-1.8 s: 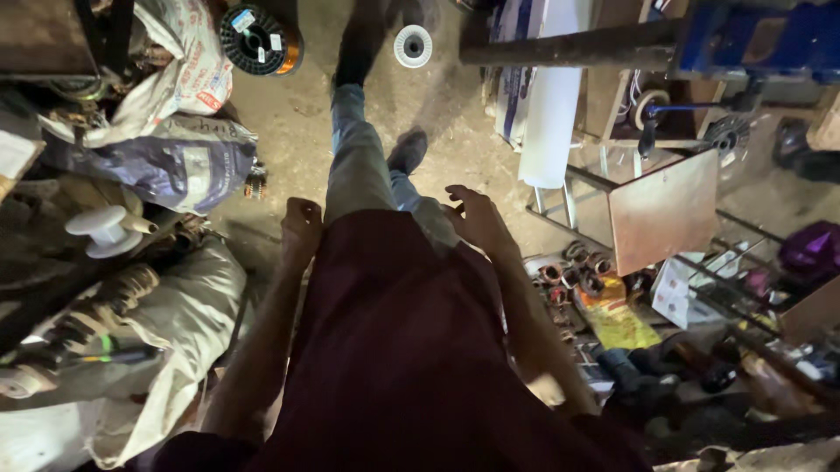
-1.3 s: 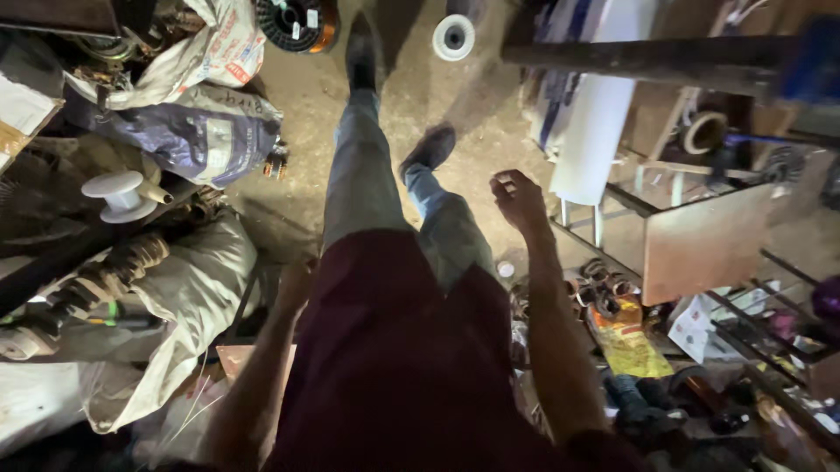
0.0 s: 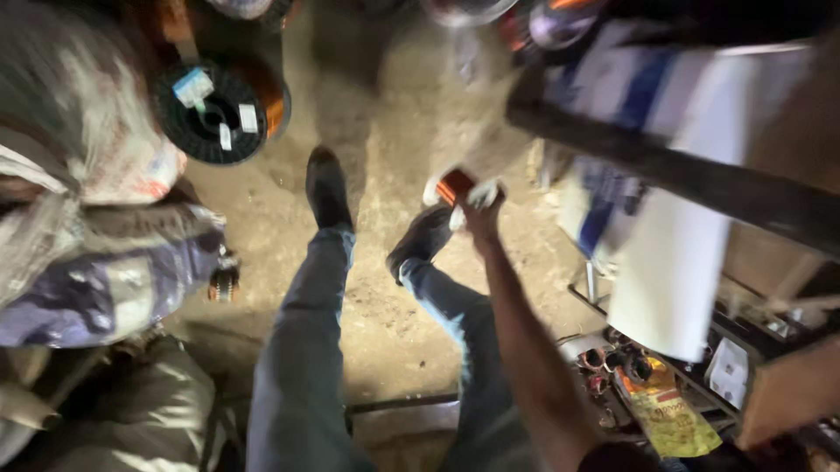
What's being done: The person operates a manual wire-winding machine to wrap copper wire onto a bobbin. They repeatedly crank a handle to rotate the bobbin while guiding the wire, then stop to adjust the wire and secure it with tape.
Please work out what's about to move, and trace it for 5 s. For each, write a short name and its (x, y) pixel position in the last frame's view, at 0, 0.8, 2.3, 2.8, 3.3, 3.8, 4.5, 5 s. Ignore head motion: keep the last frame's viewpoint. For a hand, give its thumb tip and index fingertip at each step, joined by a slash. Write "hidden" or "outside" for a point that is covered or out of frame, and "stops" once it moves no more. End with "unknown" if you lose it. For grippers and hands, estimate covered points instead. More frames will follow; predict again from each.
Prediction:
white spool of copper wire: (459, 191) (536, 440) outside outside outside outside outside (421, 341)
right hand: (451, 185)/(502, 165) outside outside unknown

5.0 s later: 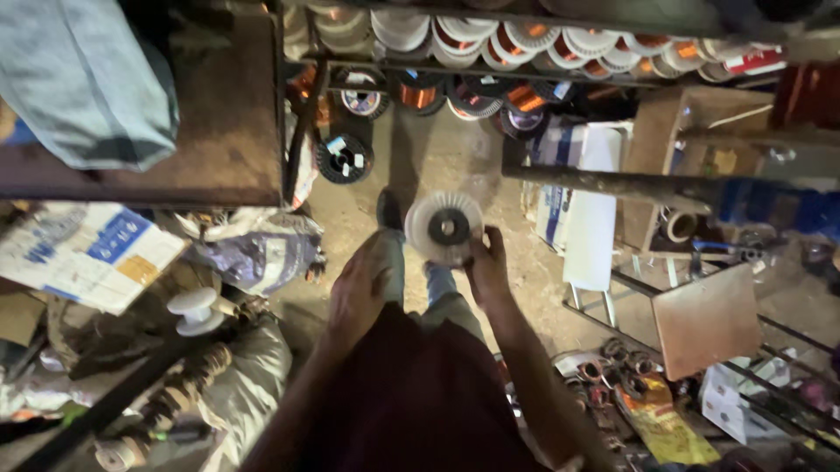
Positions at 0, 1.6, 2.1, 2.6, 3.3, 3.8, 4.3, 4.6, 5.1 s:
metal wrench: hidden hidden hidden outside (839, 284) (825, 240) (817, 260) (808, 281) outside
wooden winding frame with copper coil: (803, 105) (803, 105) (803, 105) (803, 105) (781, 166) (777, 164) (805, 153) (805, 153) (782, 153)
left hand: (384, 274)/(378, 241) outside outside (701, 71)/(707, 76) (630, 86)/(631, 86) (666, 87)/(674, 87) (732, 37)/(689, 59) outside/(805, 83) outside
right hand: (475, 225)/(472, 223) outside outside outside outside/(834, 274) outside outside outside outside

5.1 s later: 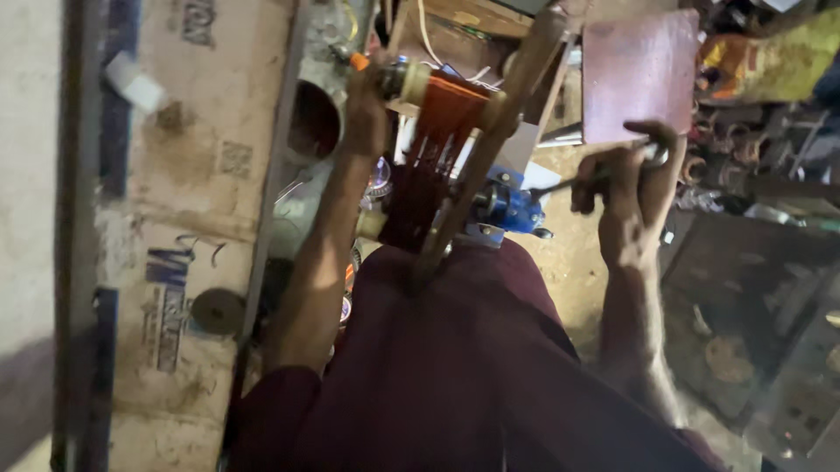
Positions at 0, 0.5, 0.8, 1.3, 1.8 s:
metal wrench: (591, 176) (563, 62) (567, 52) (575, 33) (549, 177)
small metal nut: (391, 81) (397, 76) (382, 85) (368, 85) (323, 120)
left hand: (381, 64)/(387, 43) (390, 87)/(404, 49) (375, 93)/(389, 90) (357, 94)/(365, 125) (328, 135)/(344, 116)
right hand: (638, 146)/(633, 131) (592, 2)/(572, 26) (546, 27)/(530, 29) (524, 49)/(559, 6) (502, 233)/(523, 225)

